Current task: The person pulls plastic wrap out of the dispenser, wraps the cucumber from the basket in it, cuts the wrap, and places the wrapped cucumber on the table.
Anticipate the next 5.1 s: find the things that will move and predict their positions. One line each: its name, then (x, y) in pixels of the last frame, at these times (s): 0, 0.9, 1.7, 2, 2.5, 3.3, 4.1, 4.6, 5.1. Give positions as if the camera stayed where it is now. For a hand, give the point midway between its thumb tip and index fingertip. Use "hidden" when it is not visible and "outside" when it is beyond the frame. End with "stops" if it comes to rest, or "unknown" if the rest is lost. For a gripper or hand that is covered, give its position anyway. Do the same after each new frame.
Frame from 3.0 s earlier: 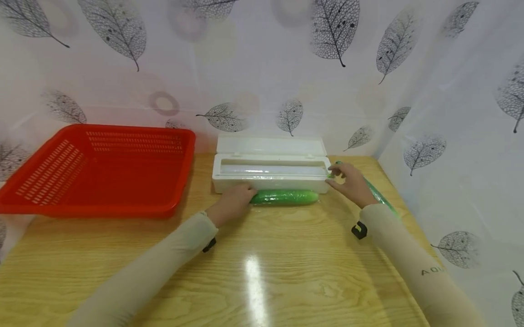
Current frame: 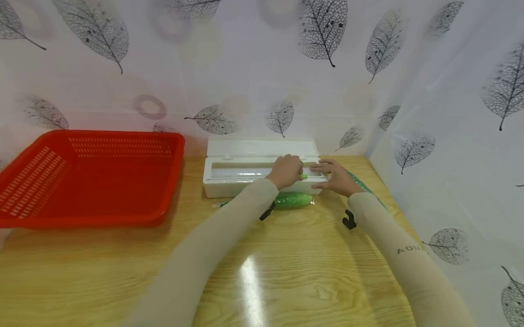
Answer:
cucumber in plastic wrap: (278, 202) (278, 202) (278, 202) (278, 202) (278, 202) (278, 202) (274, 213) (272, 245) (270, 242)
small green slide cutter: (303, 176) (270, 177) hidden hidden hidden (209, 177) stops
left hand: (302, 178) (266, 180) (213, 172) (213, 168) (214, 175) unknown
right hand: (312, 179) (311, 179) (311, 178) (311, 178) (311, 179) (311, 177) (311, 180) (318, 191) (298, 230)

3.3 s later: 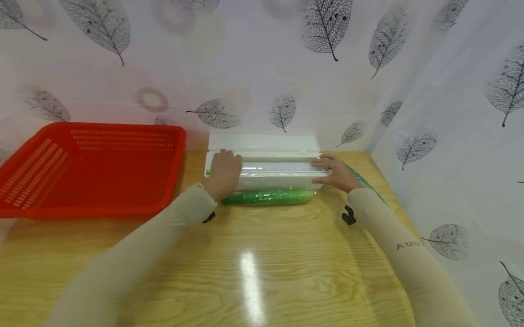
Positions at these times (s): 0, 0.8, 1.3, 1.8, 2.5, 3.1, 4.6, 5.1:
cucumber in plastic wrap: (269, 197) (276, 206) (274, 237) (272, 234) (272, 234) (273, 236) (271, 227) (271, 225)
right hand: (313, 173) (312, 175) (319, 187) (298, 224) (296, 237) (294, 238) (292, 226) (293, 224)

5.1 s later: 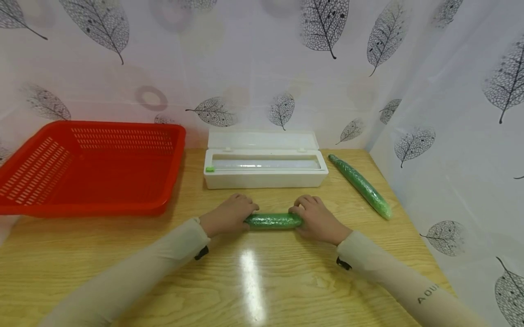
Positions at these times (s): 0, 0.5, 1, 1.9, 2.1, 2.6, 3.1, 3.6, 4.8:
left hand: (253, 221) (253, 223) (253, 218) (253, 217) (253, 216) (252, 216) (256, 212) (262, 217) (261, 214)
right hand: (292, 222) (299, 221) (302, 218) (308, 213) (307, 213) (307, 210) (303, 215) stops

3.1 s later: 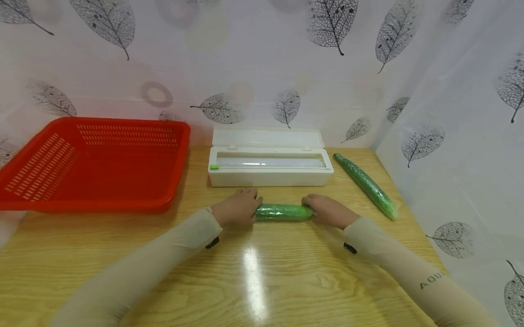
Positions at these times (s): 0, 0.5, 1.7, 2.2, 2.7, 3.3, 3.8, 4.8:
left hand: (260, 210) (266, 215) (265, 212) (267, 210) (237, 214) (228, 206) stops
right hand: (307, 214) (309, 214) (308, 213) (298, 211) (298, 210) (299, 213) (299, 213) (297, 207)

